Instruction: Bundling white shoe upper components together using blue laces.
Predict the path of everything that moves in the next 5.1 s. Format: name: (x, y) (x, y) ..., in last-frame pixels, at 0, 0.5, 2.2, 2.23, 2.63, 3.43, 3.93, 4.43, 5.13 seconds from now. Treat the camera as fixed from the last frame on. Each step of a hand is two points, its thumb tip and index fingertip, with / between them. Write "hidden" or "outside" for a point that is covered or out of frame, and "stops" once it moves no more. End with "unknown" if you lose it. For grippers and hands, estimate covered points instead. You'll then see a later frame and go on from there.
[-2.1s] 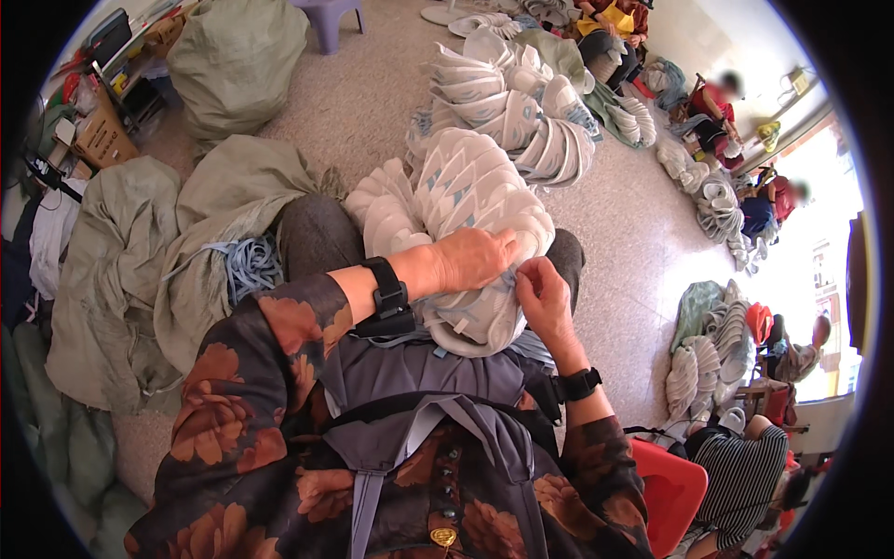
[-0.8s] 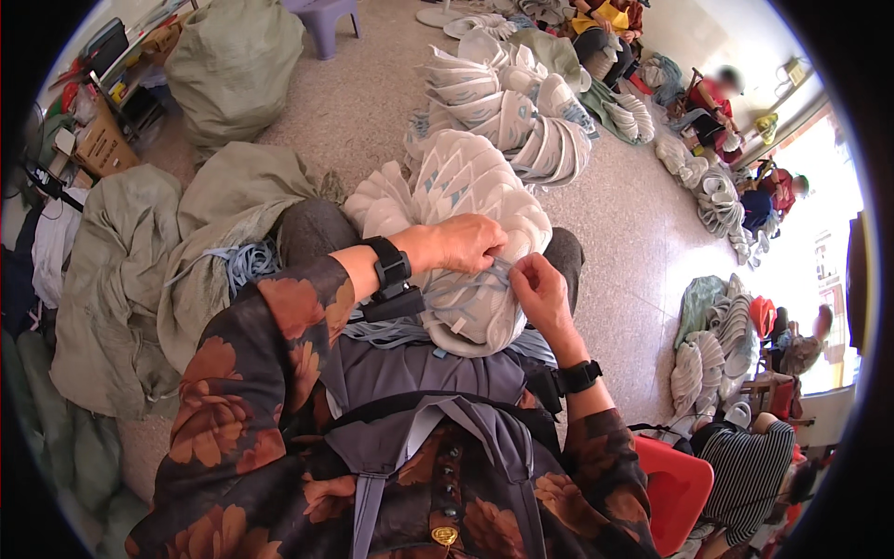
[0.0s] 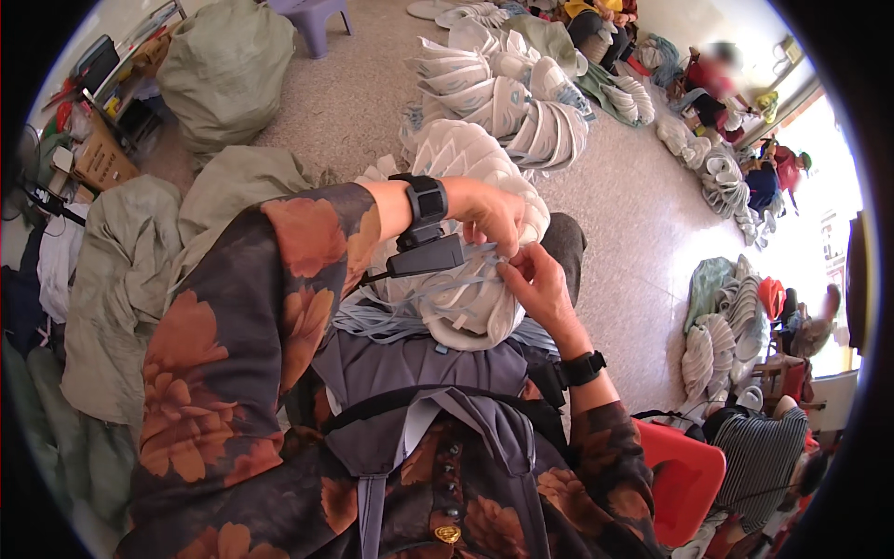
light blue shoelace: (483, 263) (481, 266) (484, 262) (484, 262) (502, 264) (498, 264) (482, 266) (473, 269) (497, 244)
left hand: (499, 258)/(494, 251) (488, 251)/(484, 245) (474, 302)/(468, 292) (473, 302)/(467, 292) (492, 263)/(491, 253) (485, 261)/(480, 251) (465, 319)/(458, 303) (470, 330)/(460, 324) (454, 273)/(469, 227)
right hand: (503, 267)/(516, 265) (514, 264)/(515, 264) (536, 239)/(549, 219) (535, 240)/(548, 220) (541, 251)/(546, 238) (511, 278)/(515, 244) (526, 257)/(516, 242) (509, 269)/(496, 251) (496, 300)/(527, 247)

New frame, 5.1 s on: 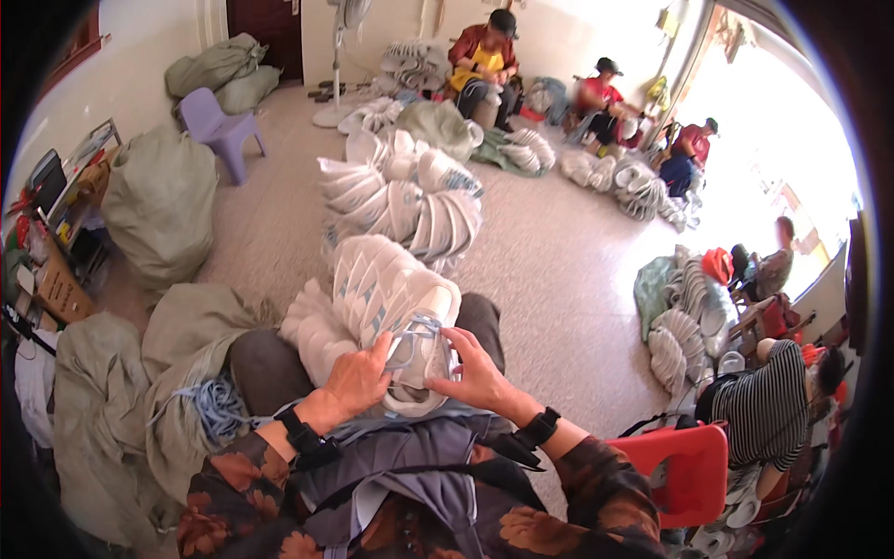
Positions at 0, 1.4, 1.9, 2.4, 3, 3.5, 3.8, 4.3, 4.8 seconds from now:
nested stack of white shoe uppers: (384, 319) (380, 318) (377, 318) (389, 319) (389, 319) (389, 319) (399, 321) (402, 319) (407, 318)
light blue shoelace: (416, 335) (405, 320) (427, 331) (423, 332) (417, 328) (432, 323) (459, 335) (438, 334) (445, 333)
left hand: (387, 370)/(388, 328) (382, 351)/(379, 331) (450, 412)/(449, 399) (269, 349)/(273, 352) (198, 333)/(199, 350) (390, 361)/(391, 348) (465, 393)/(456, 363) (444, 384)/(441, 352) (450, 383)/(452, 342)
right hand: (428, 383)/(444, 330) (448, 374)/(446, 332) (436, 326)/(418, 332) (497, 379)/(486, 378) (558, 395)/(560, 410) (679, 376)/(674, 389) (723, 386)/(717, 385) (584, 358)/(577, 351) (469, 349)/(471, 351)

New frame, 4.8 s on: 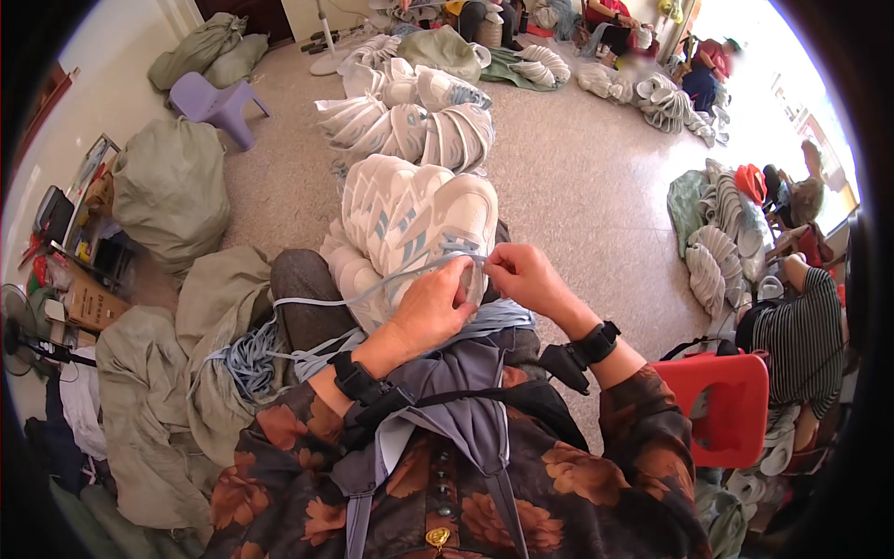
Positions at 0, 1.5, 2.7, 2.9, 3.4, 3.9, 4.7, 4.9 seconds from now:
nested stack of white shoe uppers: (415, 240) (397, 246) (403, 247) (401, 244) (398, 230) (403, 225) (399, 248) (395, 248)
light blue shoelace: (461, 253) (428, 255) (433, 265) (431, 263) (444, 260) (449, 254) (478, 259) (476, 259)
left hand: (471, 306)/(470, 262) (298, 296)/(304, 299) (287, 330)/(277, 334) (279, 364)/(271, 365) (426, 279)/(431, 263) (418, 290)/(432, 265) (385, 282)/(392, 276) (408, 259)/(411, 256)
right hand: (489, 267)/(492, 270) (467, 262)/(479, 246) (473, 274)/(474, 252) (466, 273)/(464, 249) (470, 280)/(471, 261) (468, 240)/(463, 234) (635, 228)/(625, 221) (624, 243)/(615, 236)

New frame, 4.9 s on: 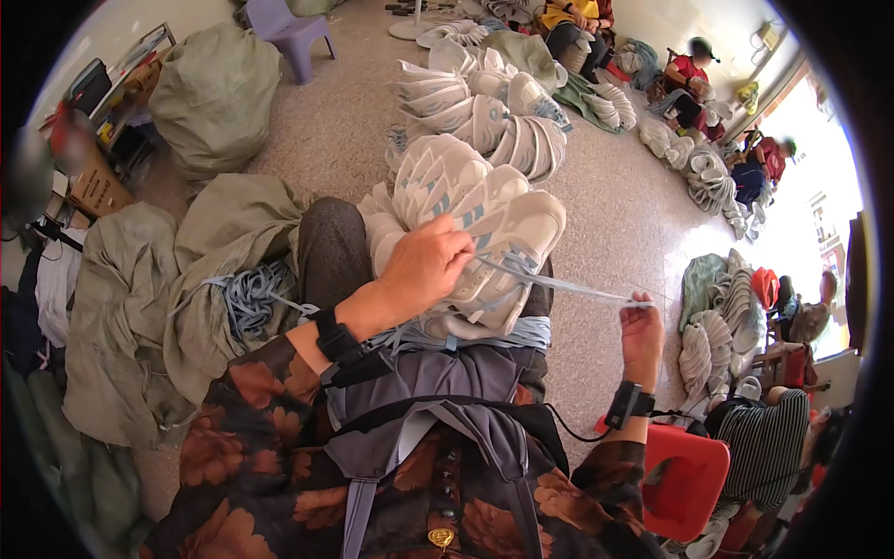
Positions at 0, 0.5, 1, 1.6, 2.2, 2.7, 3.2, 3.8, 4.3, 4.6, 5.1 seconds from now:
light blue shoelace: (517, 270) (517, 265) (498, 252) (479, 243) (511, 259) (508, 261) (498, 270) (514, 280) (510, 277) (510, 258) (501, 266)
left hand: (462, 248)/(465, 246) (489, 246)/(491, 243) (470, 273)/(479, 247) (463, 248)/(474, 239) (471, 251)/(471, 232) (485, 252)/(487, 243) (479, 268)/(469, 251) (500, 293)/(503, 276) (511, 262)/(520, 257) (454, 145)/(489, 136) (253, 173)/(260, 167)
right hand: (646, 301)/(641, 291) (602, 307)/(595, 297) (496, 279)/(496, 265) (475, 260)/(485, 253) (623, 391)/(622, 398) (563, 308)/(562, 309) (538, 336)/(548, 351) (486, 358)/(483, 354) (490, 350)/(486, 345) (533, 347)/(534, 362) (685, 347)/(676, 360)

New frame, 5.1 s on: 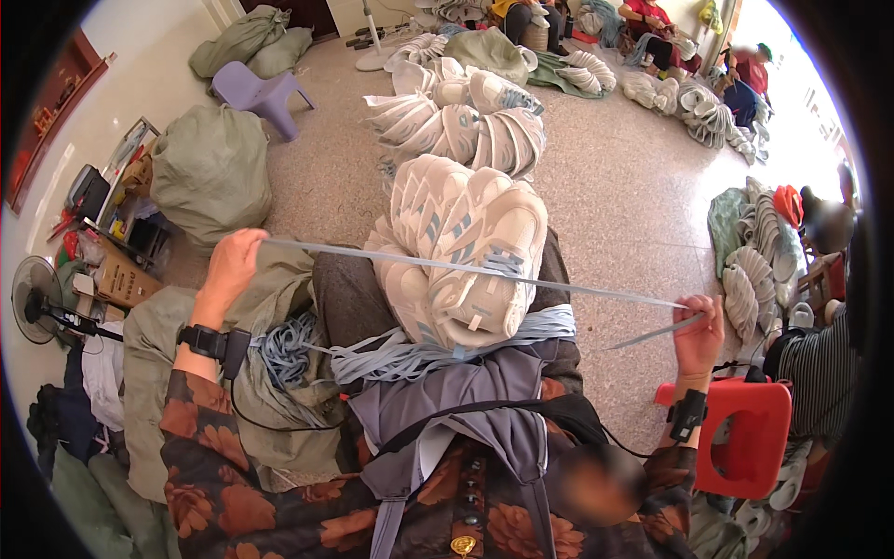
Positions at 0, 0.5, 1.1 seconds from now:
left hand: (258, 242)/(264, 235) (220, 262)/(219, 266) (457, 289)/(457, 293)
right hand: (716, 298)/(708, 314) (746, 341)/(741, 339) (501, 296)/(489, 293)

